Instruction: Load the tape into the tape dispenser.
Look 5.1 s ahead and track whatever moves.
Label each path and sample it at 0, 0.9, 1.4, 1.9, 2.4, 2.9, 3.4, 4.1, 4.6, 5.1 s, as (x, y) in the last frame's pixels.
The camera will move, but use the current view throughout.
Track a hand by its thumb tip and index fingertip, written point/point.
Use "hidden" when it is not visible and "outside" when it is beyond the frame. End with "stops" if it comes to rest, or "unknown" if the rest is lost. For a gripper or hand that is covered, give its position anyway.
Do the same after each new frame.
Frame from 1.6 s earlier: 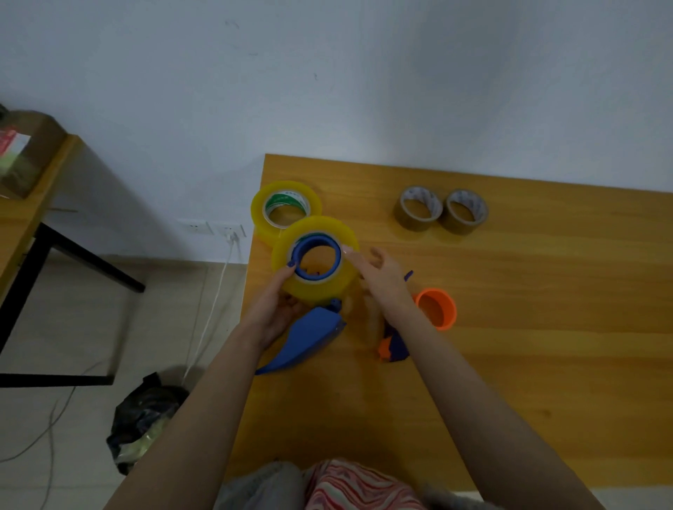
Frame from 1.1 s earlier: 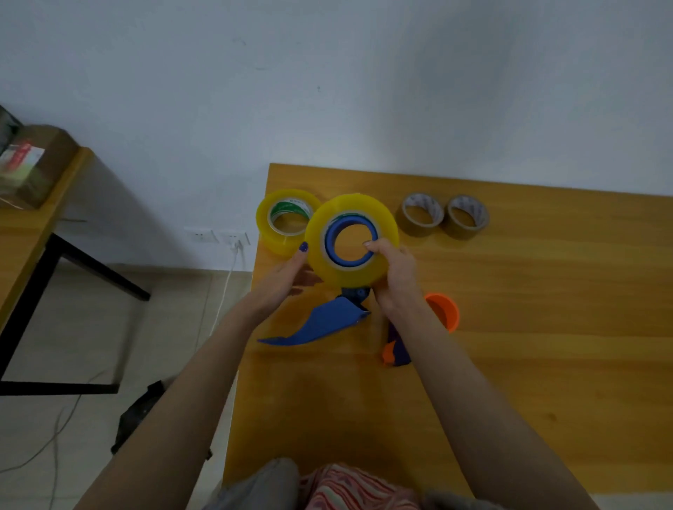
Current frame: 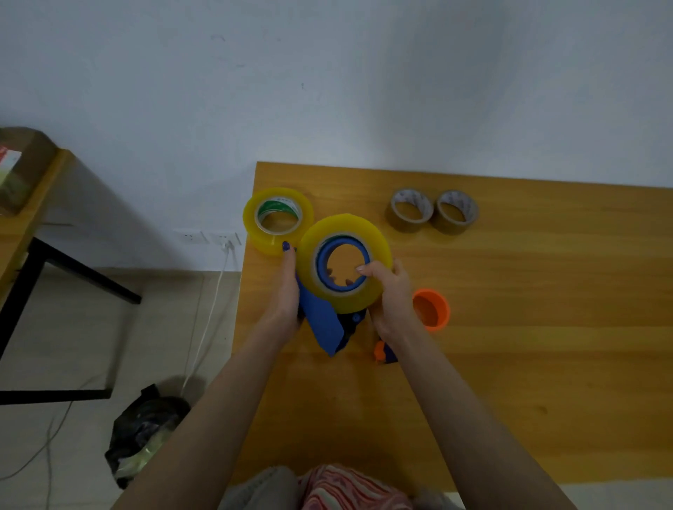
yellowish clear tape roll with blue hub: (344, 263) (305, 294) (300, 294) (295, 297) (291, 292) (298, 296) stops
blue tape dispenser: (325, 319) (294, 342) (286, 339) (280, 342) (266, 313) (275, 333) stops
orange and purple tape dispenser: (420, 318) (420, 318) (420, 318) (420, 318) (420, 318) (410, 321) (405, 323) (412, 314) (417, 280) (398, 276)
left hand: (287, 247)/(323, 254) (291, 295)/(270, 288) (283, 292)/(261, 281) (282, 294)/(260, 279) (330, 271)/(317, 245) (390, 323)/(405, 297) (370, 330)/(376, 322) (390, 302)/(402, 280) (402, 262)/(392, 265) (373, 246)/(372, 268)
right hand: (352, 268)/(364, 249) (309, 286)/(333, 281) (315, 288)/(327, 290) (305, 286)/(317, 258) (375, 252)/(371, 242) (403, 314)/(409, 288) (397, 305)/(400, 281) (404, 302)/(417, 270) (410, 261)/(438, 255) (400, 242)/(409, 243)

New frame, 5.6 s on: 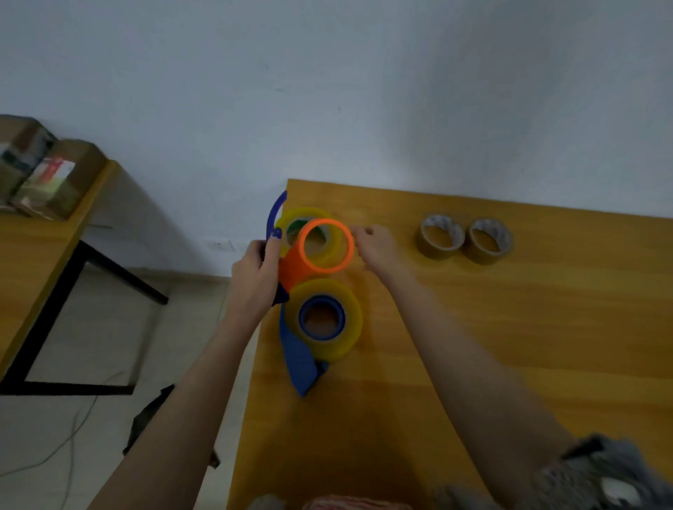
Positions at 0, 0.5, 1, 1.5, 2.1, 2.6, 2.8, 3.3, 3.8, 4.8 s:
orange and purple tape dispenser: (305, 256) (251, 264) (322, 258) (447, 374) (473, 406) (461, 434) (447, 405) (439, 399) (435, 384) (431, 329)
yellowish clear tape roll with green-printed core: (310, 238) (307, 236) (369, 212) (518, 299) (530, 337) (490, 362) (472, 372) (469, 371) (453, 371) (454, 327)
left hand: (274, 233)/(281, 251) (223, 253)/(235, 266) (290, 239)/(304, 257) (426, 344)/(419, 368) (473, 366)/(448, 326) (462, 357)/(460, 342) (425, 365)/(414, 339) (419, 403)/(412, 369) (418, 401)/(409, 365) (390, 368)/(385, 332)
right hand: (351, 222)/(351, 247) (322, 236)/(334, 242) (388, 227)/(403, 190) (524, 310)/(564, 293) (544, 355)/(547, 351) (511, 368)/(524, 354) (494, 372)/(507, 356) (492, 375)/(490, 372) (479, 372)/(490, 349) (471, 327)/(490, 315)

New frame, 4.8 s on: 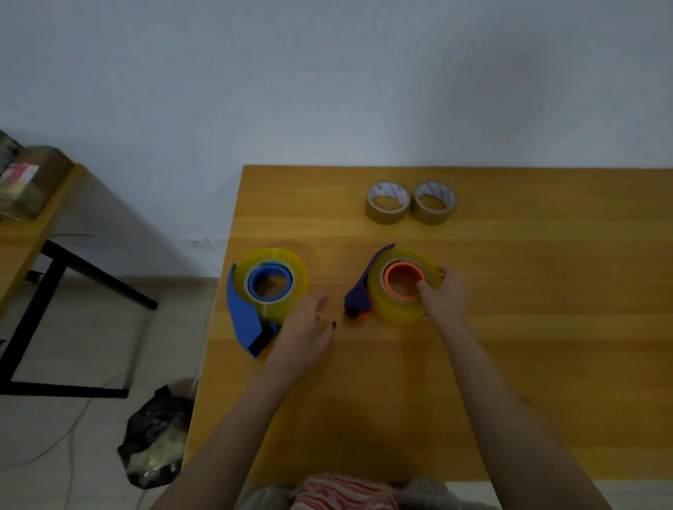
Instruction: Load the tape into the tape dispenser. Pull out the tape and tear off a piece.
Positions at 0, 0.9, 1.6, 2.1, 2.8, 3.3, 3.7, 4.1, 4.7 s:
yellowish clear tape roll with blue hub: (271, 284) (270, 286) (306, 292) (322, 315) (320, 322) (329, 340) (310, 339) (308, 337) (303, 348)
blue tape dispenser: (247, 322) (253, 332) (289, 352) (303, 359) (293, 360) (308, 392) (300, 391) (294, 396) (290, 406)
orange and purple tape dispenser: (381, 287) (389, 258) stops
yellowish clear tape roll with green-printed core: (404, 284) (411, 259) stops
left hand: (331, 319)/(327, 287) (260, 288)/(240, 292) (292, 296)/(283, 291) (308, 304)/(289, 288) (307, 305)/(293, 290) (320, 333)/(315, 318) (295, 316)/(302, 305) (317, 302)/(307, 322) (312, 324)/(316, 334)
right hand: (416, 280)/(436, 269) (296, 293)/(306, 270) (309, 283)/(333, 245) (320, 309)/(335, 272) (328, 281)/(321, 270) (326, 285)/(330, 291) (320, 281)/(329, 289) (324, 281)/(334, 294) (313, 274)/(318, 287)

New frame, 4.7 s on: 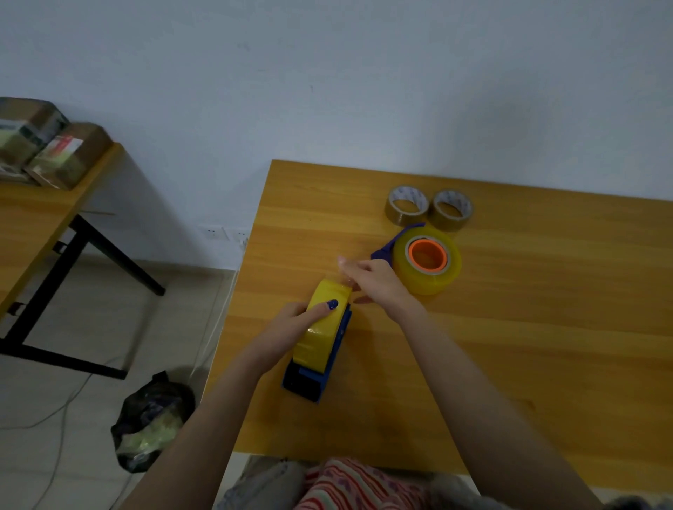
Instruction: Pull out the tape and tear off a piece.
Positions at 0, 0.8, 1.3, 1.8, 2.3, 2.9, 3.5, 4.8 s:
yellowish clear tape roll with blue hub: (323, 325) (317, 330) (322, 336) (322, 337) (323, 339) (325, 338) (322, 335) (313, 331)
left hand: (335, 302)/(338, 311) (320, 301)/(333, 313) (340, 320)/(334, 321) (334, 329)/(341, 325) (341, 333)/(342, 322) (352, 321)/(350, 316) (337, 324)/(341, 323) (325, 304)/(331, 315)
right hand: (337, 258)/(338, 274) (336, 279)/(346, 289) (333, 277)/(339, 284) (353, 261)/(346, 282) (338, 298)/(342, 287) (338, 281)/(344, 287) (349, 262)/(349, 277) (320, 251)/(323, 271)

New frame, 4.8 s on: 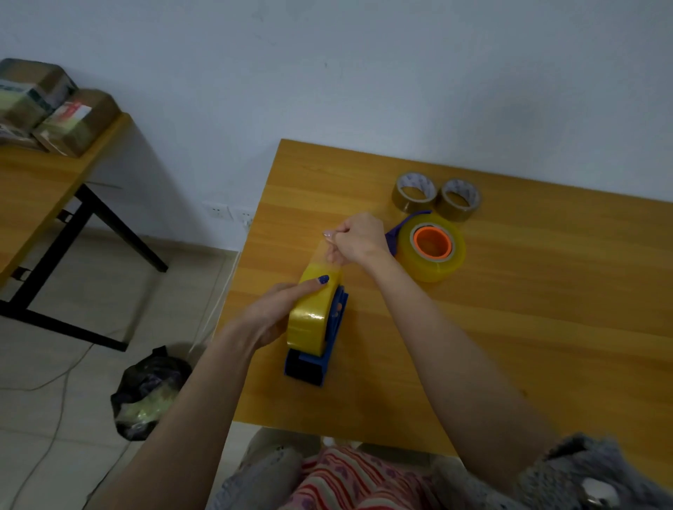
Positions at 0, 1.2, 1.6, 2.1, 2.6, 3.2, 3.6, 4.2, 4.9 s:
yellowish clear tape roll with blue hub: (314, 308) (335, 286) (333, 279) (327, 279) (335, 270) (339, 274) (345, 276) (347, 267) (317, 250)
blue tape dispenser: (314, 356) (350, 332) (349, 320) (350, 319) (352, 316) (358, 318) (363, 319) (361, 313) (339, 289)
left hand: (328, 282)/(333, 294) (322, 245)/(341, 249) (320, 242)/(341, 242) (327, 246)/(342, 261) (352, 247)/(333, 256) (327, 237)/(351, 252) (332, 238)/(358, 254) (348, 236)/(364, 253) (297, 214)/(318, 223)
right hand: (325, 231)/(328, 250) (365, 321)/(360, 324) (377, 300)/(372, 319) (360, 330)/(361, 334) (384, 326)/(388, 332) (386, 334)/(392, 346) (398, 348)/(404, 359) (433, 362)/(449, 379) (407, 329)/(412, 340)

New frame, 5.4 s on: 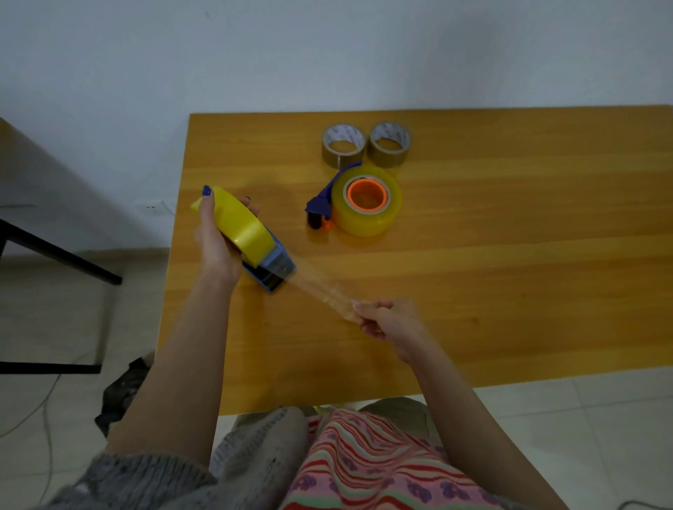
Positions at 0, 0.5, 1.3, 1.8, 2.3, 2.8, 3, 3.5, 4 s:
yellowish clear tape roll with blue hub: (237, 225) (233, 227) (211, 211) (203, 203) (197, 199) (193, 196) (194, 194) (164, 147) (223, 158)
blue tape dispenser: (269, 264) (270, 263) (255, 243) (251, 236) (245, 233) (239, 231) (242, 228) (221, 185) (231, 211)
left hand: (214, 190)/(242, 201) (246, 218)/(251, 210) (214, 201)/(222, 202) (205, 189)/(213, 195) (194, 185)/(202, 190) (188, 177)/(201, 186) (195, 178)/(203, 185) (165, 131)/(178, 135) (231, 158)/(241, 156)
right hand: (351, 306)/(358, 316) (350, 303)/(353, 311) (326, 280)/(327, 295) (321, 283)/(320, 298) (303, 286)/(303, 297) (289, 284)/(287, 297) (291, 284)/(290, 293) (319, 264)/(313, 269) (303, 258)/(297, 263)

